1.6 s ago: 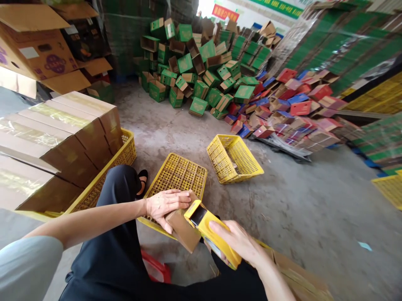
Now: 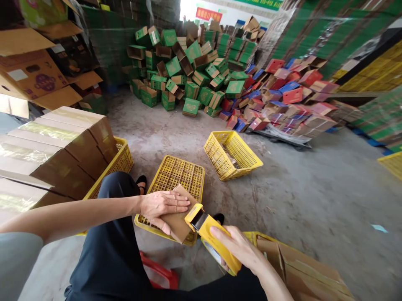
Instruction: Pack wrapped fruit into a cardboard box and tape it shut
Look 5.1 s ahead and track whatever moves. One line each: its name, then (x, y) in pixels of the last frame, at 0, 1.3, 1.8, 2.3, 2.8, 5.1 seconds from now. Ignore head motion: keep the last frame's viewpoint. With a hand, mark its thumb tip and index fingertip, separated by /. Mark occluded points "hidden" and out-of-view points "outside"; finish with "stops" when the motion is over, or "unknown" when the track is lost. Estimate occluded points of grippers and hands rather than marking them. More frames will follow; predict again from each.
small brown cardboard box: (178, 214) (182, 209) (183, 215) (170, 209) (185, 220) (170, 213)
yellow tape dispenser: (214, 239) (226, 258) (213, 251) (209, 244) (212, 226) (176, 205)
left hand: (168, 236)/(189, 209) (178, 246)/(199, 223) (185, 203)/(191, 184) (167, 189)/(173, 204) (166, 208)/(177, 207) (157, 189)/(157, 180)
right hand: (209, 226)/(214, 240) (228, 248)/(224, 260) (212, 237)/(215, 253) (203, 230)/(210, 246) (203, 218)/(215, 233) unknown

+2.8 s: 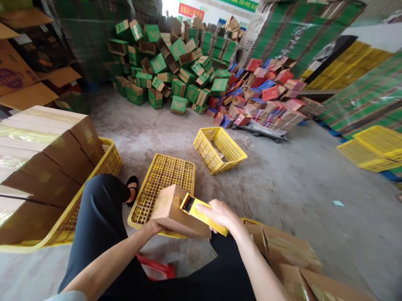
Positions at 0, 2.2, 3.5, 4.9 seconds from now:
small brown cardboard box: (179, 213) (164, 208) stops
yellow tape dispenser: (203, 214) (169, 200) (180, 207) (191, 213)
left hand: (159, 204)/(170, 202) (150, 186)/(149, 178) (157, 220)/(158, 191) (166, 231)/(174, 200)

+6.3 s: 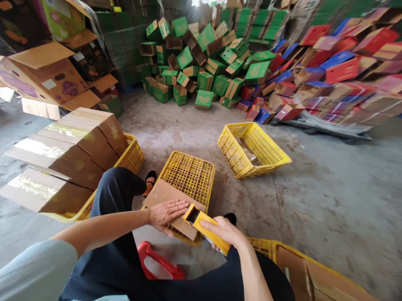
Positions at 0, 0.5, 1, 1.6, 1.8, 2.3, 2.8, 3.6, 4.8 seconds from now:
yellow tape dispenser: (207, 229) (215, 234) (219, 239) (222, 243) (223, 244) (230, 251) (235, 259) (239, 266) hidden
left hand: (173, 238)/(187, 208) (181, 245)/(195, 214) (183, 244)/(196, 215) (186, 250)/(201, 221) (185, 247)/(200, 221) (186, 255)/(203, 229) (185, 252)/(203, 230) (186, 251)/(203, 232) unknown
right hand: (202, 221)/(208, 234) (208, 224)/(215, 236) (213, 229)/(218, 237) (216, 234)/(220, 242) (219, 236)/(222, 244) (224, 244)/(225, 249) (229, 249)/(229, 254) (232, 258)/(234, 262) unknown

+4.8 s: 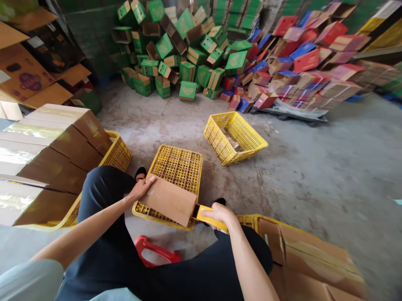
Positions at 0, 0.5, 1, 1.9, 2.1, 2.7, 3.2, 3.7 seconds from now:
yellow tape dispenser: hidden (211, 218) (199, 197) (183, 171) stops

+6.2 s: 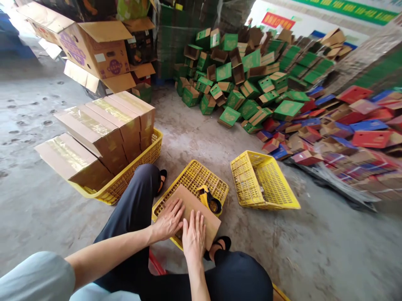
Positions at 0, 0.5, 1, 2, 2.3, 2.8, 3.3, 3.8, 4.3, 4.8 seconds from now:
left hand: (184, 222)/(186, 207) (177, 204)/(180, 192) (182, 219)/(187, 207) (176, 221)/(179, 203) (181, 227)/(184, 210) (178, 219)/(183, 205) (178, 222)/(183, 208) (181, 224)/(184, 207) (189, 234)/(194, 216) (195, 244)/(205, 232)
right hand: (184, 220)/(193, 211) (175, 199)/(181, 192) (197, 227)/(207, 222) (191, 232)/(201, 224) (190, 231)/(202, 225) (180, 208)/(184, 201) (179, 202)/(183, 194) (198, 227)/(209, 220) (195, 246)/(207, 236) (216, 249)/(212, 238)

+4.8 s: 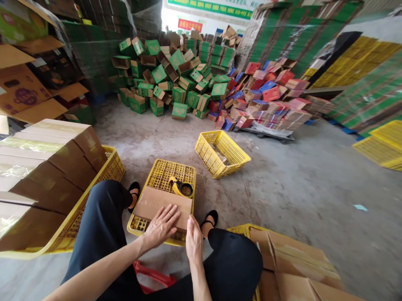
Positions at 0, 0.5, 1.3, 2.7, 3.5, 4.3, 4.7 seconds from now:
left hand: (175, 226)/(180, 211) (150, 200)/(145, 189) (136, 189)/(142, 187) (169, 227)/(166, 205) (140, 208)/(144, 196) (157, 210)/(150, 196) (167, 226)/(162, 207)
right hand: (189, 219)/(189, 213) (190, 209)/(191, 203) (140, 214)/(147, 198) (174, 219)/(187, 208) (145, 214)/(149, 200) (179, 212)/(192, 204) (171, 221)/(176, 208)

